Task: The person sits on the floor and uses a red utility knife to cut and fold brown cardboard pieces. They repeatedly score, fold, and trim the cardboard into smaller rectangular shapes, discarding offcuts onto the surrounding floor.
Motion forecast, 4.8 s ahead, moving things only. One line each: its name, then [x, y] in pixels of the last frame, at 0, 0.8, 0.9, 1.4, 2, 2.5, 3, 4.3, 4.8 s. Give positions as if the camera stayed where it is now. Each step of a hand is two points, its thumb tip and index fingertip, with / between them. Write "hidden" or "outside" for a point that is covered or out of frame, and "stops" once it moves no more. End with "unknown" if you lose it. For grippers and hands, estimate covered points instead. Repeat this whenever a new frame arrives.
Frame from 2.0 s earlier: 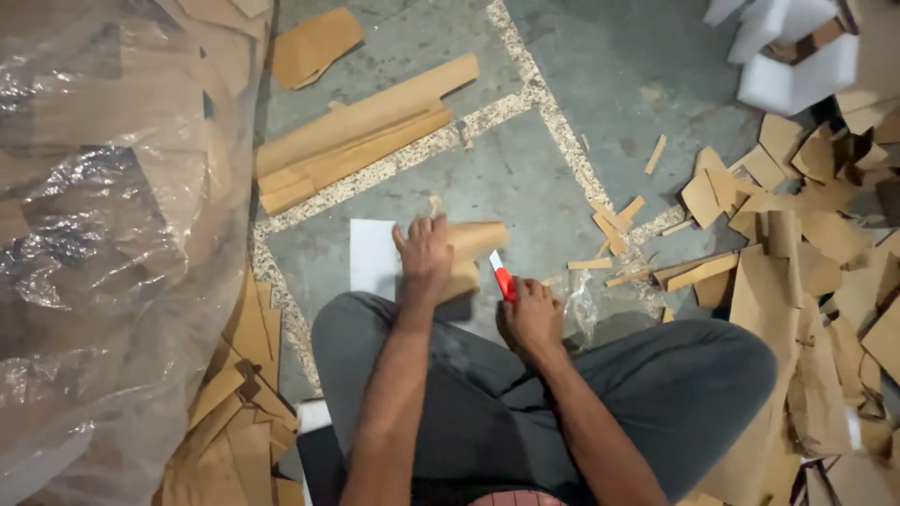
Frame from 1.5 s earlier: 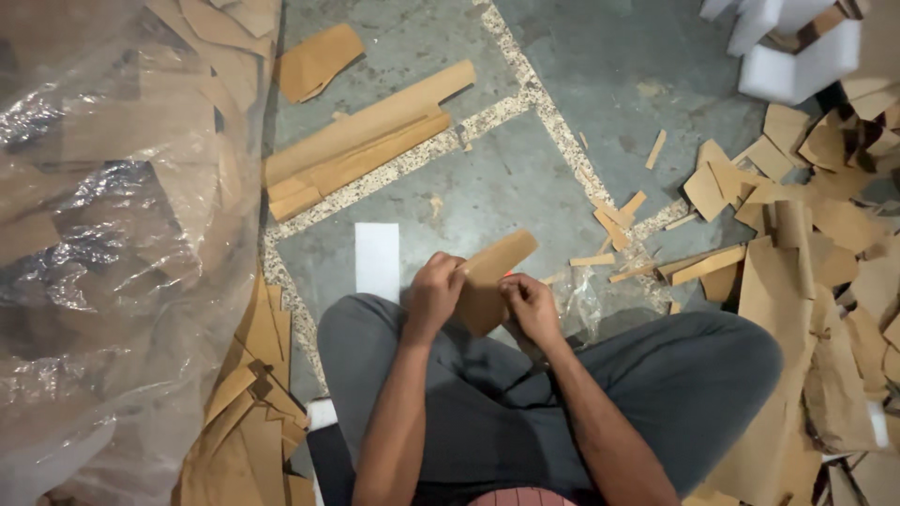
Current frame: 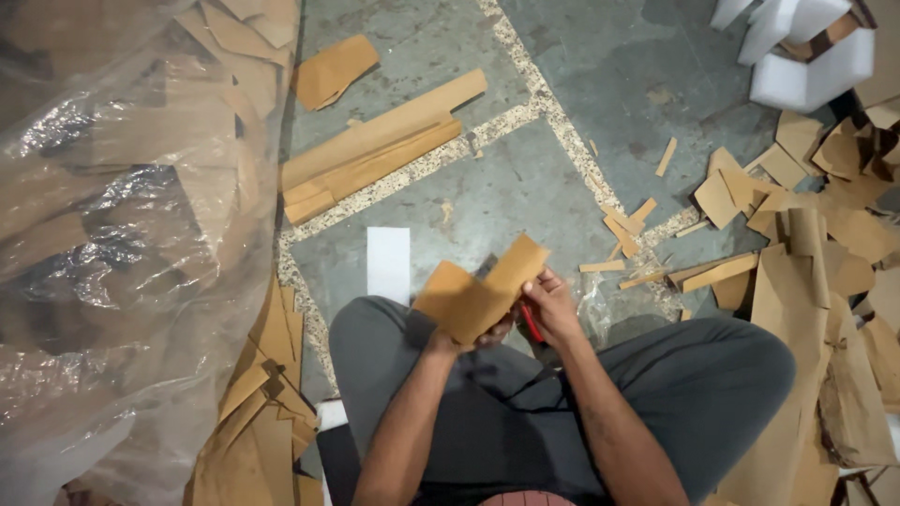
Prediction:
small notched brown cardboard piece: [478, 295] [514, 277] [508, 272] [511, 269] [484, 266] [481, 267] [477, 271] [470, 261] [479, 260]
left hand: [473, 290]/[504, 306] [484, 282]/[485, 269] [478, 279]/[483, 271] [486, 292]/[490, 281] [465, 271]/[482, 264] [467, 272]/[486, 266] [450, 269]/[482, 262] [455, 267]/[479, 261] [467, 270]/[481, 272]
right hand: [525, 281]/[520, 266] [533, 276]/[536, 260] [525, 278]/[533, 260] [530, 278]/[544, 258] [522, 293]/[517, 258] [513, 295]/[514, 260] [498, 306]/[496, 261] [478, 334]/[464, 287] [513, 283]/[517, 259]

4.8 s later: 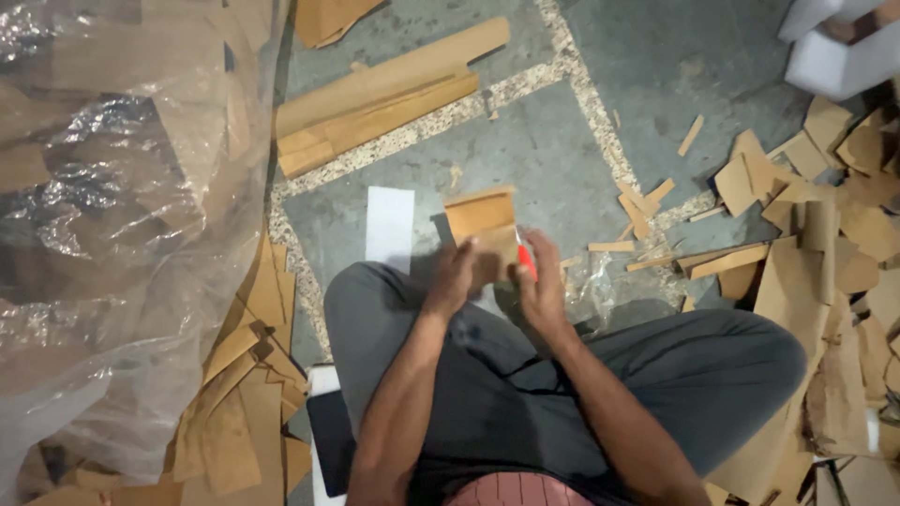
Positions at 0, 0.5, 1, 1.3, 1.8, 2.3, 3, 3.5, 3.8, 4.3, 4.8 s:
small notched brown cardboard piece: [487, 232] [515, 255] [514, 249] [511, 247] [495, 244] [514, 272] [522, 238] [502, 265] [500, 281] [507, 271] [504, 280]
left hand: [473, 241]/[486, 243] [505, 257]/[503, 261] [500, 252]/[493, 262] [498, 250]/[490, 262] [483, 243]/[481, 246] [502, 271]/[498, 272] [477, 247]/[481, 252] [469, 242]/[471, 229] [478, 262]/[484, 253] [487, 252]/[495, 244] [481, 253]/[491, 253]
right hand: [523, 260]/[528, 234] [539, 241]/[535, 250] [538, 242]/[533, 255] [537, 251]/[536, 267] [533, 265]/[526, 279] [546, 260]/[535, 273] [538, 254]/[537, 261] [517, 270]/[516, 271] [517, 274]/[520, 282] [532, 257]/[521, 253] [536, 259]/[523, 252]

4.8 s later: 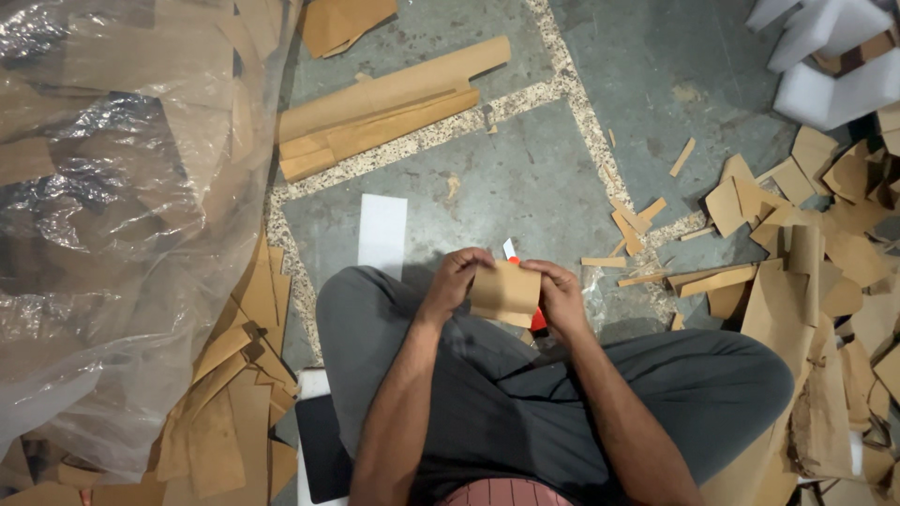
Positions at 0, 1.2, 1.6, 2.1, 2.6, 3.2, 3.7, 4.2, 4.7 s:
small notched brown cardboard piece: [505, 294] [506, 288] [505, 292] [498, 291] [508, 293] [516, 291] [514, 277] [518, 275] [515, 269]
left hand: [483, 266]/[493, 267] [497, 270]/[499, 262] [500, 265]/[502, 264] [494, 259]/[495, 253] [500, 278]/[493, 277] [505, 279]/[507, 274] [498, 264]/[501, 256] [513, 272]/[513, 267] [509, 282]/[509, 276]
right hand: [537, 274]/[524, 266] [526, 271]/[521, 262] [520, 276]/[519, 273] [519, 272]/[516, 277] [531, 268]/[525, 264] [544, 256]/[541, 265] [535, 261]/[532, 275] [545, 260]/[543, 273] [544, 260]/[544, 269]

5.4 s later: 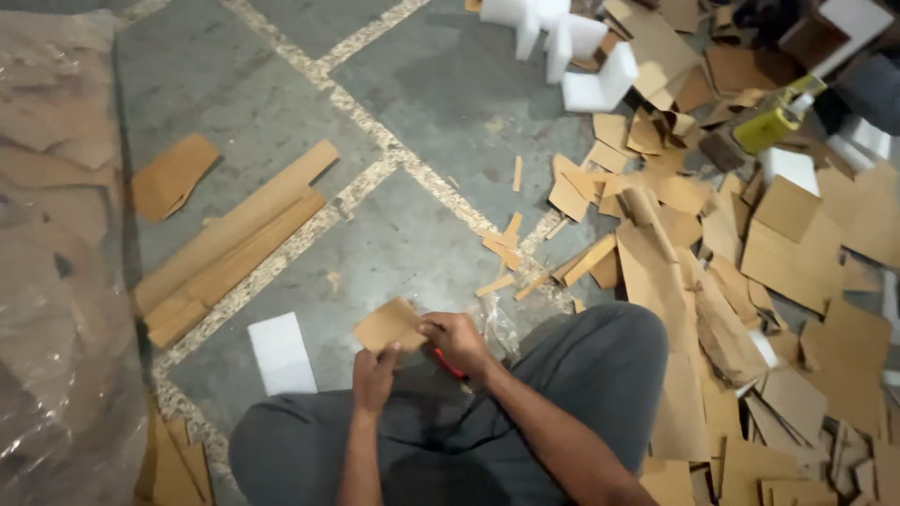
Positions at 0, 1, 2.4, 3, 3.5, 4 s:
red utility knife: [446, 361] [446, 361] [426, 359] [433, 356] [442, 362] [442, 362]
stack of long brown cardboard strips: [235, 249] [235, 249] [235, 249] [246, 264] [298, 289] [296, 288]
left hand: [396, 345]/[401, 345] [390, 355]/[394, 343] [248, 271]/[227, 249] [266, 269]/[269, 269] [318, 298]/[321, 296] [343, 280]/[320, 269]
right hand: [424, 327]/[421, 327] [570, 256]/[565, 236] [416, 382]/[405, 356] [408, 384]/[401, 361] [408, 211]/[421, 198] [396, 191]/[396, 196]

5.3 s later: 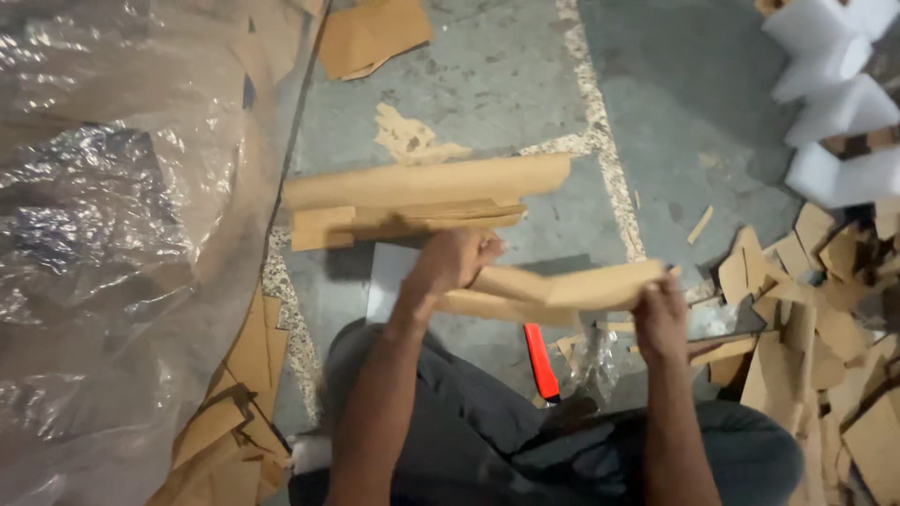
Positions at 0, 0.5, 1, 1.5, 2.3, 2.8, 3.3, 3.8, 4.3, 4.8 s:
red utility knife: [540, 360] [540, 360] [540, 355] [577, 363] [530, 355] [522, 338] [521, 333] [521, 348] [529, 391] [586, 352]
curled notched brown cardboard sheet: [551, 292] [537, 304] [519, 306] [525, 317] [528, 302] [527, 304] [528, 303] [525, 298] [527, 300] [548, 289]
left hand: [498, 239]/[486, 247] [489, 295]/[485, 262] [474, 288]/[476, 278] [487, 353]/[493, 312] [487, 354]/[502, 290] stops
right hand: [647, 284]/[647, 273] [619, 281]/[625, 275] [540, 369]/[549, 353] [586, 382]/[594, 371] [529, 379]/[536, 340] [517, 364]/[523, 330] [514, 364]/[522, 323] [522, 376]/[523, 337] [534, 420]/[529, 381] [576, 370]/[591, 341]

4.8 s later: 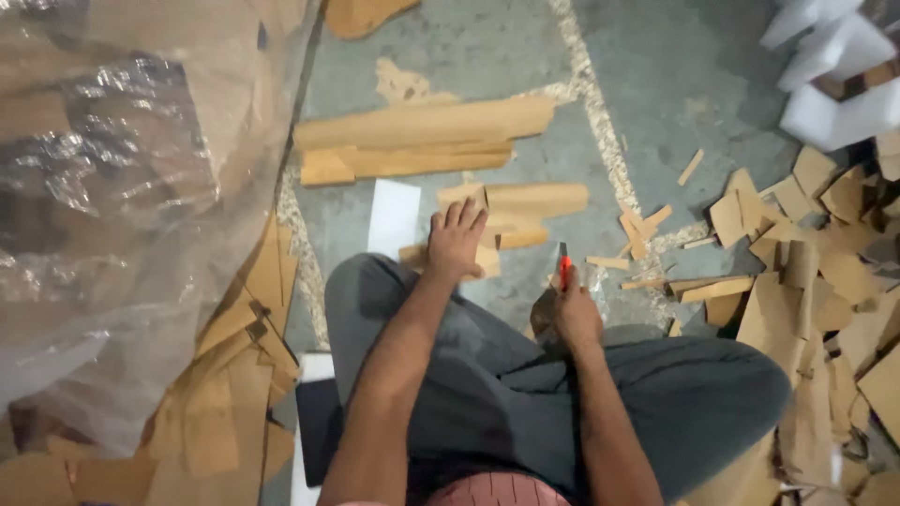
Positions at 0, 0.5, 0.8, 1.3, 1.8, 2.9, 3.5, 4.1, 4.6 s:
red utility knife: [565, 271] [571, 264] [574, 259] [565, 297] [565, 297] [565, 297] [565, 297] hidden hidden
curled notched brown cardboard sheet: [526, 212] [537, 222] [539, 226] [568, 225] [524, 242] [571, 208] [533, 241] [511, 242] [521, 250]
left hand: [479, 276]/[483, 210] [478, 278]/[486, 220] [478, 279]/[489, 223] [482, 251]/[487, 213] [492, 266]/[492, 262] [536, 300]/[514, 239] [514, 271]/[521, 236] [469, 235]/[472, 226] [483, 251]/[498, 251]
right hand: [561, 294]/[575, 268] [552, 227]/[540, 232] [530, 228]/[530, 249] [570, 237]/[559, 246] [548, 259]/[538, 256] [547, 251]/[546, 236] [538, 262]/[532, 253] [526, 256]/[531, 242] [536, 259]/[542, 244]

